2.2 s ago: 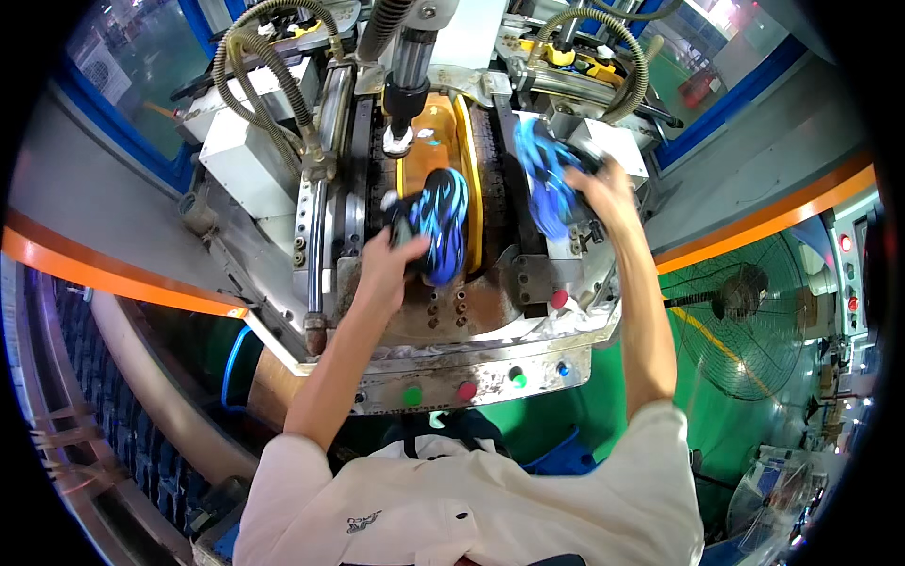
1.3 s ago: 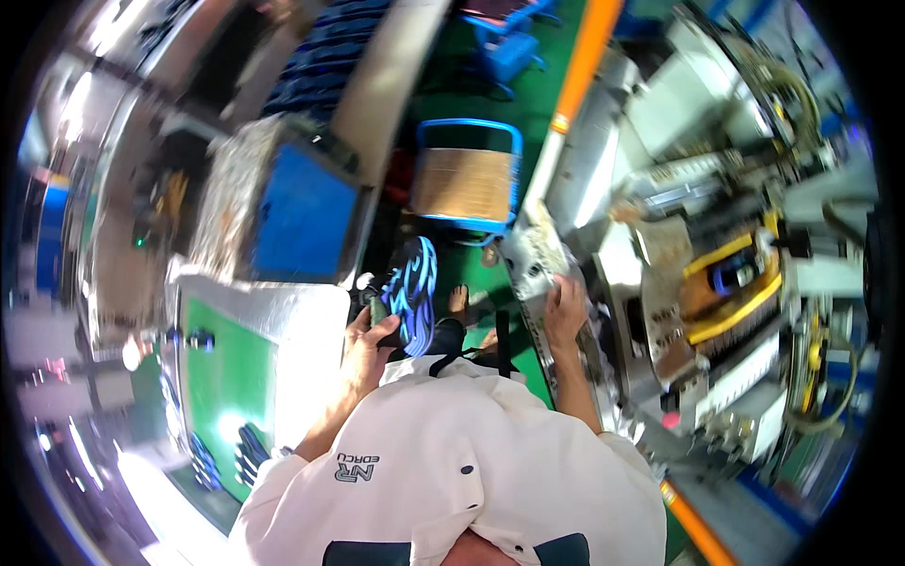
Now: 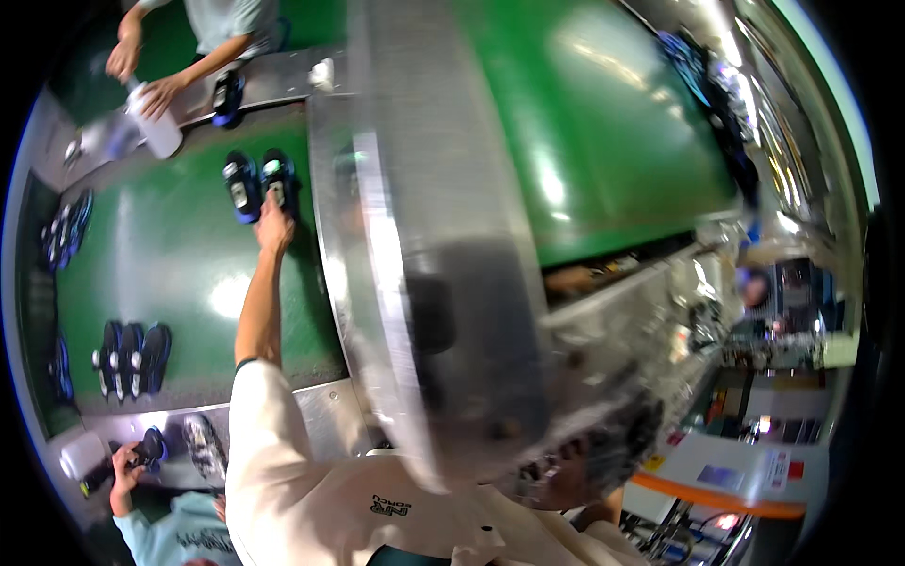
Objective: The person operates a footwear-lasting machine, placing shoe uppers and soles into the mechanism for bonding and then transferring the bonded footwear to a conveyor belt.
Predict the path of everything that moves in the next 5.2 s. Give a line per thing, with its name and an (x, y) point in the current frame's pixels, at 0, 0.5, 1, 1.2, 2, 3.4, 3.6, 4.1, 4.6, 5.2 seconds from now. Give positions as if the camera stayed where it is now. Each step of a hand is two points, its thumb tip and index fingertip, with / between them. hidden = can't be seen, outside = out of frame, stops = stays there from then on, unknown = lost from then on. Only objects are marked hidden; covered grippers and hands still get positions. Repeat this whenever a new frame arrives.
black and blue sneaker: hidden hidden hidden hidden hidden hidden outside outside (580, 564) (609, 533)
black and blue sneaker: (687, 64) (687, 64) (687, 64) (687, 64) (760, 44) (617, 384) (633, 415) outside outside (572, 565)
left hand: (288, 214)/(268, 194) outside (731, 81)/(722, 84) (708, 102)/(699, 70) (694, 110)/(695, 66) (613, 377)/(617, 336) (612, 410)/(612, 380) outside/(584, 562) outside/(580, 556) (608, 537)/(608, 522)
right hand: (635, 404)/(636, 394) (627, 389)/(643, 381) (624, 377)/(642, 368) (624, 373)/(638, 364) (627, 376)/(640, 368) (612, 413)/(641, 390) (618, 454)/(651, 431) outside outside (580, 562)/outside

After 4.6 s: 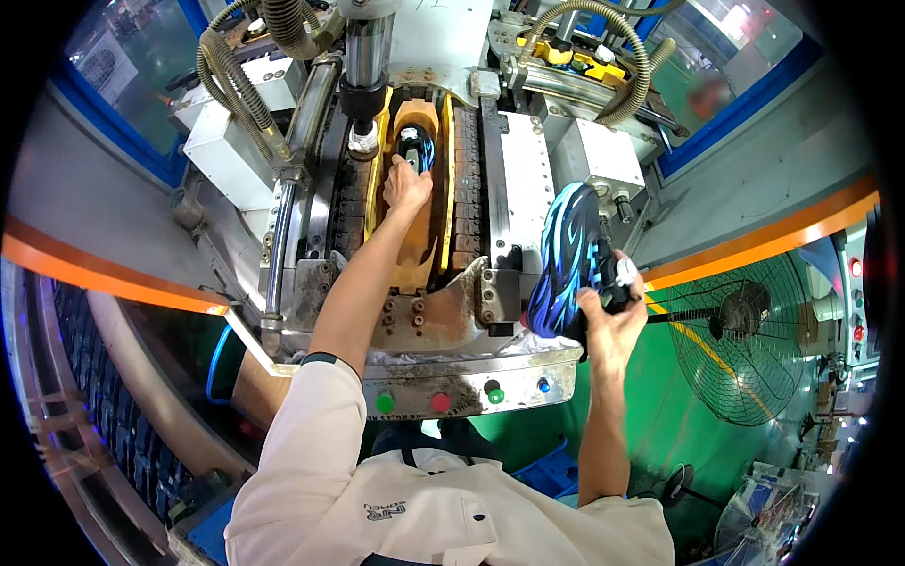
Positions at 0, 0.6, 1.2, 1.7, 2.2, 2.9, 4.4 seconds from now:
black and blue sneaker: (414, 150) (248, 403) (323, 513) outside outside hidden hidden
black and blue sneaker: (577, 266) (420, 166) (387, 195) hidden hidden hidden hidden
left hand: (427, 173)/(398, 163) (251, 455)/(243, 427) (335, 529)/(331, 518) outside outside outside (433, 208)/(405, 185)
right hand: (581, 292)/(611, 254) (409, 155)/(432, 140) (346, 386)/(335, 380) (175, 501)/(169, 496) unknown

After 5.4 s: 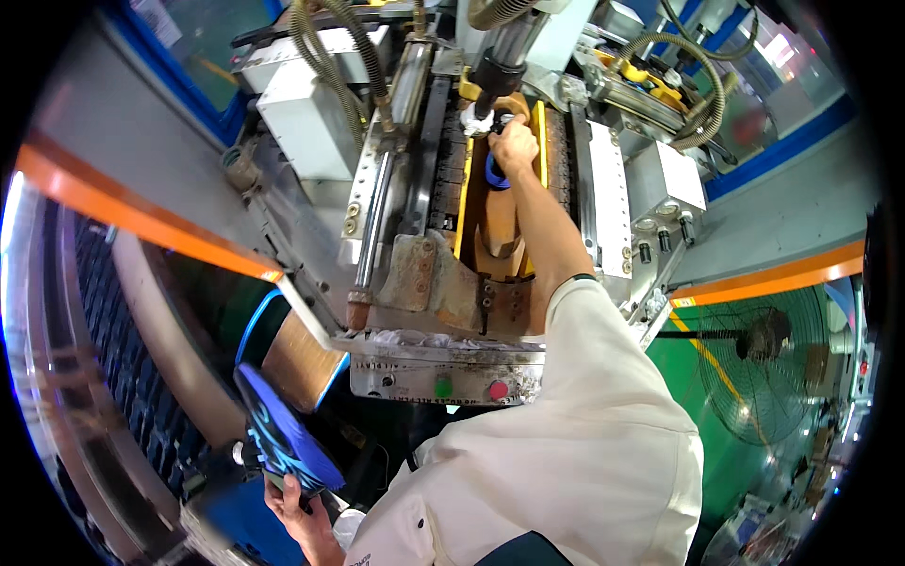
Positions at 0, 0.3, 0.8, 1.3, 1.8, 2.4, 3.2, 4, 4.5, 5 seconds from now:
black and blue sneaker: (286, 436) (334, 485) (378, 553) outside outside hidden hidden hidden hidden outside
black and blue sneaker: hidden hidden hidden hidden hidden hidden (646, 202) (521, 178) (286, 439) (338, 531)
black and blue sneaker: hidden hidden hidden hidden hidden hidden (535, 360) (638, 195) (494, 153) (481, 177)
left hand: (289, 479)/(275, 460) (350, 509)/(344, 501) (383, 555)/(383, 550) outside outside outside (516, 421)/(483, 365) (510, 186)/(504, 184) (294, 480)/(278, 464) (363, 524)/(361, 515)
right hand: (493, 141)/(518, 128) (447, 259)/(446, 236) (353, 359)/(342, 353) unknown

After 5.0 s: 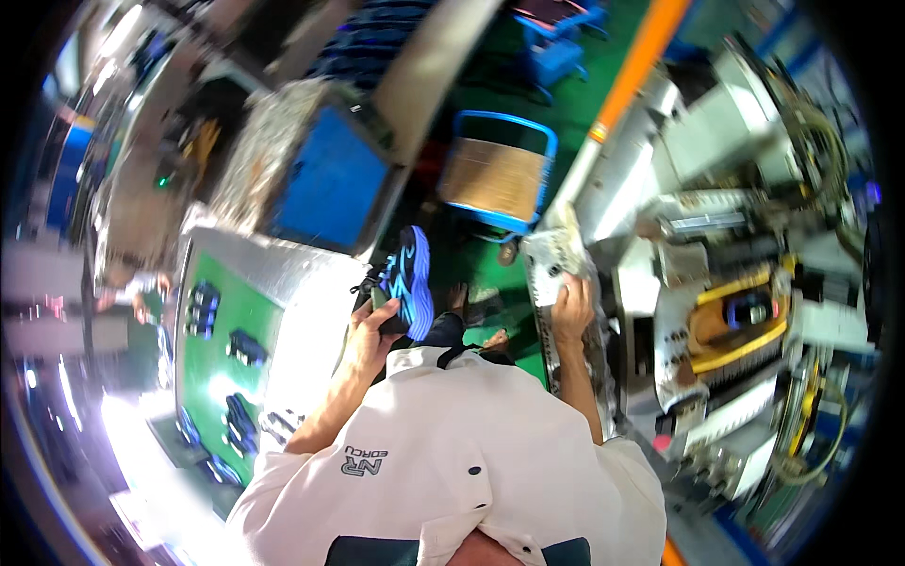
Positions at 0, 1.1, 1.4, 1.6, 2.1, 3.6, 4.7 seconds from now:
black and blue sneaker: hidden hidden hidden hidden hidden (734, 317) (372, 297)
black and blue sneaker: (404, 284) (245, 327) (241, 326) (253, 324) hidden hidden (252, 337)
black and blue sneaker: hidden (107, 168) (107, 156) (115, 153) (164, 216) (752, 440) (746, 312)
left hand: (393, 304)/(396, 297) (284, 329)/(270, 340) (278, 329)/(267, 341) (284, 329)/(274, 342) (226, 231)/(275, 218) (734, 320)/(727, 309) (364, 313)/(365, 310)
right hand: (567, 285)/(566, 276) (95, 171)/(103, 156) (92, 170)/(96, 153) (97, 161)/(96, 149) (180, 196)/(146, 195) (749, 444)/(751, 453) (580, 286)/(580, 275)

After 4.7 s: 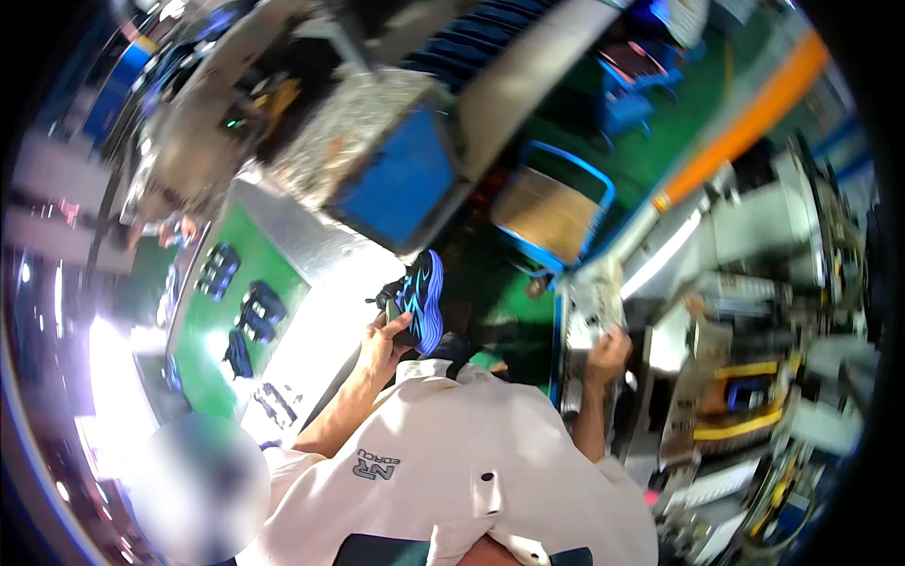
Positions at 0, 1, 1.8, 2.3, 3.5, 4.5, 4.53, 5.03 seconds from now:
black and blue sneaker: (417, 301) (275, 288) hidden hidden hidden hidden hidden hidden
black and blue sneaker: hidden hidden hidden hidden (729, 405) (566, 288) (565, 289) (573, 287)
black and blue sneaker: hidden (242, 9) (185, 70) (578, 280) (738, 481) (779, 434) stops
left hand: (406, 315)/(406, 311) (300, 295)/(286, 305) (246, 178)/(299, 104) (556, 249)/(587, 251) (729, 404)/(727, 398) (548, 300)/(536, 276) (548, 301)/(536, 277) (554, 299)/(545, 280)
right hand: (608, 337)/(611, 328) (257, 0)/outside (285, 100)/(255, 43) (563, 298)/(611, 268) (737, 491)/(733, 502) (593, 342)/(607, 331) (601, 343)/(615, 333) unknown

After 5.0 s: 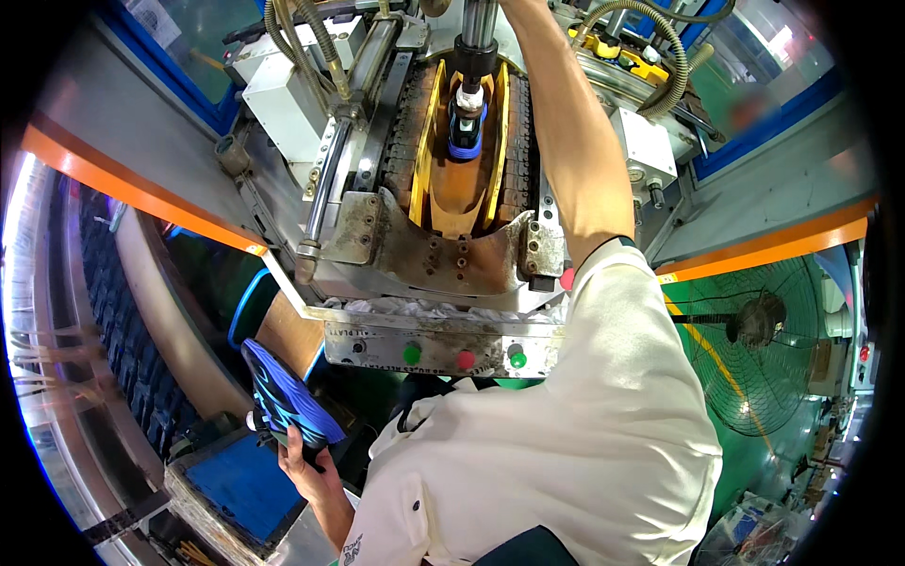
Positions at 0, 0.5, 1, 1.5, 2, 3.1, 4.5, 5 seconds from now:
black and blue sneaker: (290, 400) (304, 435) (327, 485) (351, 547) (348, 542) hidden hidden hidden
black and blue sneaker: hidden hidden hidden hidden hidden (442, 202) (248, 355) (281, 383)
black and blue sneaker: hidden hidden hidden outside outside (316, 352) (469, 128) (465, 124)
left hand: (289, 432)/(288, 419) (310, 467)/(306, 457) (335, 495)/(334, 492) (352, 538)/(359, 547) (352, 535)/(364, 546) (314, 396)/(309, 356) (255, 413)/(254, 396) (276, 429)/(280, 421)
right hand: outside outside outside (88, 478)/(80, 470) outside (338, 388)/(330, 328) (459, 119)/(485, 103) (372, 336)/(361, 325)

